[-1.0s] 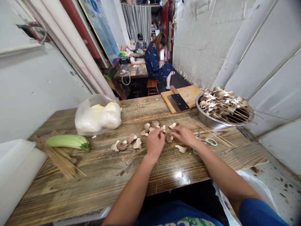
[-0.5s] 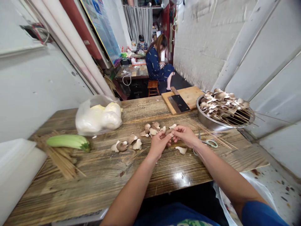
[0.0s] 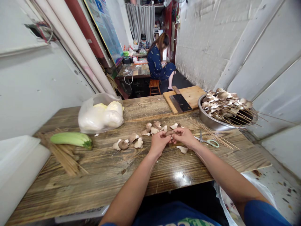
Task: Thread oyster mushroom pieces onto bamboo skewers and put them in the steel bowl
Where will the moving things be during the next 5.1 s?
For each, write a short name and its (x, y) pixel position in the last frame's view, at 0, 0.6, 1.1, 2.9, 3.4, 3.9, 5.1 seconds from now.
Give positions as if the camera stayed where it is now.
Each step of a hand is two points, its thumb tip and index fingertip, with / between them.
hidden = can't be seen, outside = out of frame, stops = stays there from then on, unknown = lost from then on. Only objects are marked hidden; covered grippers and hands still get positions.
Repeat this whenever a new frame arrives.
brown oyster mushroom piece: (169, 133) (171, 139) hidden hidden hidden hidden hidden
brown oyster mushroom cap: hidden (156, 136) (156, 136) (163, 129) (164, 129) (165, 131) hidden
left hand: (172, 137)/(171, 135) (176, 141)/(177, 138) (147, 125)/(150, 126) (167, 131)/(164, 125) (166, 132)/(165, 128) (167, 134)/(167, 131) (159, 140)/(156, 138)
right hand: (170, 137)/(172, 136) (180, 127)/(181, 127) unknown

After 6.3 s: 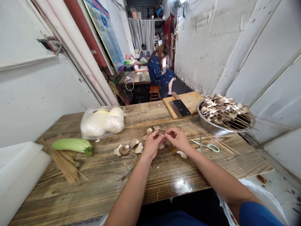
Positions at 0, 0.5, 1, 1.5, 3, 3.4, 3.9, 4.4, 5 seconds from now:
pale oyster mushroom piece: (162, 134) (164, 135) (165, 136) (175, 142) hidden hidden hidden hidden hidden
small oyster mushroom piece: hidden hidden hidden hidden (165, 135) (165, 134) (165, 136) (173, 133) hidden
left hand: (166, 135)/(165, 131) (167, 137)/(166, 136) (165, 140)/(166, 140) (169, 139)/(169, 137) (168, 138)/(167, 136) (167, 136)/(165, 135) (167, 139)/(166, 138) (165, 136)/(164, 136) (159, 145)/(160, 142)
right hand: (167, 135)/(166, 134) (167, 136)/(169, 141) (167, 140)/(168, 141) (177, 130)/(179, 133) (165, 134)/(168, 139) (166, 134)/(167, 136) (167, 139)/(168, 139) (173, 131)/(176, 134) (167, 139)/(165, 137)

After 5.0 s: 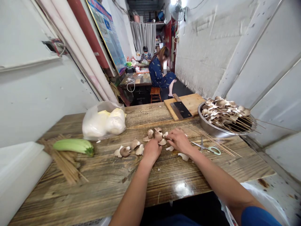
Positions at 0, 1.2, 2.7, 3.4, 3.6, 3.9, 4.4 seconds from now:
pale oyster mushroom piece: (162, 142) (165, 136) (173, 137) hidden hidden hidden hidden
large oyster mushroom cap: hidden hidden (157, 133) (159, 132) (165, 127) (160, 133) (163, 133)
left hand: (160, 146)/(161, 143) (162, 134)/(162, 133) (169, 139)/(168, 142) (151, 130)/(153, 131) (164, 134)/(161, 131) (164, 135)/(162, 133) (165, 136)/(163, 137)
right hand: (168, 140)/(167, 138) (166, 137)/(168, 138) (174, 132)/(176, 133) (162, 131)/(164, 133) (169, 126)/(168, 129) (165, 133)/(164, 135) (166, 136)/(165, 136)

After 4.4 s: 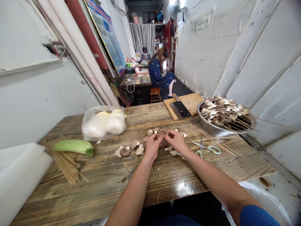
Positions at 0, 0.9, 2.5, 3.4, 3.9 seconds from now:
right hand: (165, 135)/(164, 135) (166, 138)/(168, 140) (164, 132)/(163, 128) (167, 139)/(169, 140) (166, 140)/(166, 140)

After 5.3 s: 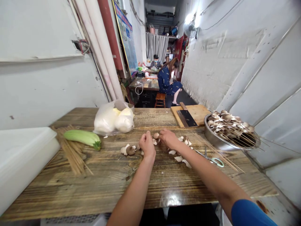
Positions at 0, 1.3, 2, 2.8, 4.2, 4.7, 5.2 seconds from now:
brown oyster mushroom piece: (157, 136) (171, 137) (180, 135) hidden hidden hidden hidden
tan oyster mushroom piece: hidden hidden hidden (153, 141) (169, 136) (171, 139) (165, 135)
left hand: (149, 131)/(152, 138) (171, 139)/(171, 138) (172, 141)/(170, 143) (156, 143)/(153, 142) (172, 140)/(170, 142) (172, 143)/(172, 145) (168, 139)/(167, 143)
right hand: (161, 140)/(159, 140) (171, 140)/(171, 140) (178, 139)/(179, 140) (178, 138)/(177, 141) (172, 140)/(170, 141) (173, 143)/(172, 145) (178, 139)/(177, 142)

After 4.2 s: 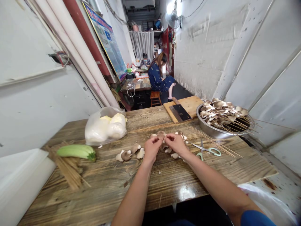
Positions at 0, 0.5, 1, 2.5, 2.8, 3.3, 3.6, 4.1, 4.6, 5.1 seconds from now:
round oyster mushroom cap: (153, 136) (153, 136) hidden (163, 137) (161, 136) (162, 137) (163, 138) (164, 140) (160, 141) (159, 138)
left hand: (164, 138)/(163, 140) (165, 141)/(165, 143) (161, 138)/(160, 142) (164, 139)/(159, 127) (161, 136)/(161, 135) (164, 138)/(163, 137) (164, 140)/(164, 137) (165, 144)/(165, 142) (160, 140)/(159, 134) (139, 152)/(140, 149)
right hand: (164, 138)/(163, 140) (166, 141)/(166, 144) (171, 136)/(171, 139) (165, 138)/(165, 137) (163, 138)/(162, 137) (164, 137)/(163, 137) (165, 140)/(164, 139) (166, 143)/(166, 144) (171, 135)/(172, 133) (169, 136)/(167, 135)

